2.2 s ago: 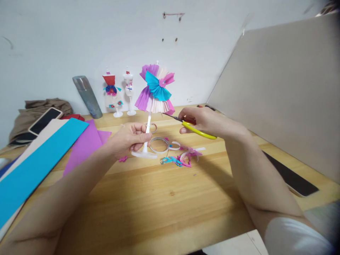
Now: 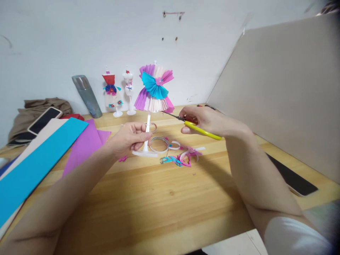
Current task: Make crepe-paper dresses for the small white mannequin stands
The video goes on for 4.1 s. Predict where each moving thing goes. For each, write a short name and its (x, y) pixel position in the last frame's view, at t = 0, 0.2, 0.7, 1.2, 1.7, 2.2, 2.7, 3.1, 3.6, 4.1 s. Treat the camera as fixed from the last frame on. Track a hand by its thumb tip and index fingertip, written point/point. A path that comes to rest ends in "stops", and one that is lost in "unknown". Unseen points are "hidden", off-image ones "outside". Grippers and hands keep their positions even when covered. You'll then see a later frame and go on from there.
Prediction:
scissors with yellow and red handles: (189, 124) (189, 123) (188, 123) (188, 124) (189, 124) (190, 123) (190, 123) (189, 124) (189, 124) (187, 135)
right hand: (177, 131)/(183, 122) (176, 131)/(182, 123) (175, 130)/(181, 123) (176, 130)/(183, 125) (178, 132)/(185, 125) (178, 131)/(185, 124) (178, 130)/(184, 124) (178, 131)/(184, 124) (179, 132)/(185, 124) (180, 143)/(184, 138)

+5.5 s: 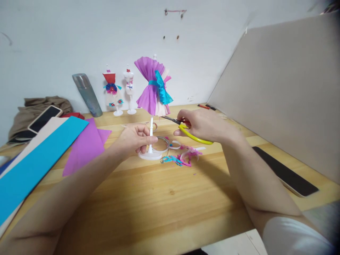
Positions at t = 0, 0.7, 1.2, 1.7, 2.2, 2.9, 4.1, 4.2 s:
mannequin stand in purple, cream and blue crepe dress: (153, 98) (154, 99) (154, 100) (153, 100) (154, 100) (157, 101) (160, 103) (160, 103)
right hand: (173, 129)/(180, 123) (173, 130)/(177, 123) (175, 130)/(178, 124) (174, 136)/(177, 129) (177, 135)/(182, 127) (174, 133)/(180, 127) stops

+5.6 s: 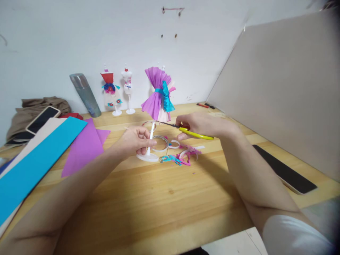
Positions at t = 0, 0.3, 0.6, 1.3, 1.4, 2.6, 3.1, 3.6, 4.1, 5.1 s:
mannequin stand in purple, cream and blue crepe dress: (157, 105) (157, 104) (158, 105) (157, 104) (157, 104) (157, 104) (152, 100) (153, 100) (156, 100) (153, 100)
scissors with yellow and red handles: (184, 129) (183, 130) (184, 129) (184, 128) (184, 128) (184, 128) (184, 141) (183, 129) stops
left hand: (159, 144)/(149, 143) (163, 144)/(149, 143) (163, 144)/(149, 143) (162, 143)/(149, 142) (163, 143)/(149, 142) (162, 143)/(149, 143) (155, 137)/(148, 140) (154, 138)/(148, 140) (157, 139)/(150, 141) (159, 138)/(150, 141)
right hand: (174, 138)/(180, 131) (174, 140)/(178, 130) (174, 137)/(180, 129) (173, 136)/(180, 130) (172, 136)/(179, 130) (175, 136)/(183, 132) (179, 147)/(182, 144) (174, 134)/(179, 128) (171, 133)/(177, 124) (173, 135)/(178, 128)

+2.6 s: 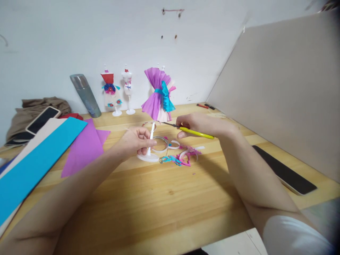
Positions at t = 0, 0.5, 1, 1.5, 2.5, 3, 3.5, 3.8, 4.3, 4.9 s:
mannequin stand in purple, cream and blue crepe dress: (157, 105) (152, 100) (153, 100) (156, 100) (153, 101) (150, 99) (136, 89) (131, 96) (133, 105) (130, 111)
scissors with yellow and red handles: (184, 128) (184, 142) (183, 130) (184, 127) (184, 128) (183, 143) (181, 156) (168, 167) (159, 177) (159, 177)
left hand: (162, 144)/(149, 144) (155, 138)/(148, 141) (154, 139)/(148, 140) (157, 140)/(150, 141) (159, 138)/(150, 141) (154, 135)/(148, 139) (145, 128)/(141, 131) (140, 127)/(136, 129) (138, 132)/(133, 132) (136, 134)/(133, 133)
right hand: (175, 137)/(183, 133) (179, 147)/(182, 144) (174, 135)/(179, 128) (171, 133)/(178, 125) (173, 136)/(178, 128) (175, 146)/(179, 143) (173, 171)/(175, 161) (162, 175)/(163, 165) (161, 176)/(152, 170) (160, 176)/(151, 171)

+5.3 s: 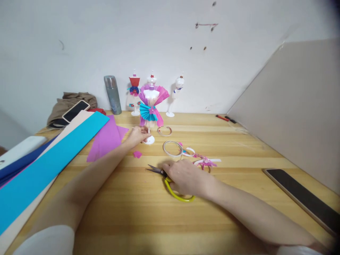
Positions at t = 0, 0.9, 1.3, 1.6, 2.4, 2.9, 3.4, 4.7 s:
mannequin stand in purple, cream and blue crepe dress: (150, 112) (150, 111) (150, 111) (151, 112) (149, 111) (150, 112) (150, 111) (161, 93)
left hand: (151, 135)/(149, 133) (151, 137)/(150, 135) (152, 137)/(150, 135) (152, 136)/(150, 134) (152, 137)/(151, 134) (150, 136)/(149, 137) (147, 131)/(146, 128) (144, 130)/(147, 126)
right hand: (172, 180)/(164, 173) (167, 181)/(163, 171) (167, 182)/(165, 173) (166, 182)/(166, 174) (147, 138)/(147, 133) (148, 133)/(151, 134) unknown

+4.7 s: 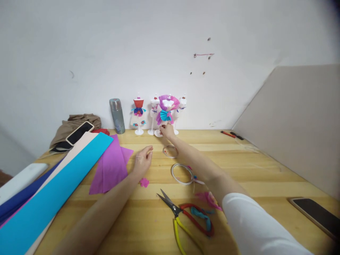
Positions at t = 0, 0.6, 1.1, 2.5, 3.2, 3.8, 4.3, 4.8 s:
mannequin stand in purple, cream and blue crepe dress: (166, 115) (149, 116) (154, 112) stops
bare white mannequin stand with pink trim: (154, 113) (154, 113) (154, 113) (154, 113) (160, 113) (163, 147) (159, 181) hidden
left hand: (150, 152)/(153, 147) (150, 153)/(154, 147) (150, 153)/(153, 148) (150, 153)/(154, 148) (151, 154)/(155, 149) (149, 148)/(151, 152) (148, 131)/(150, 150) unknown
right hand: (157, 128)/(159, 126) (146, 129)/(148, 127) (150, 125)/(152, 123) (149, 124)/(151, 123) (157, 121)/(159, 121) (160, 155)/(168, 158) (157, 188)/(163, 194) unknown

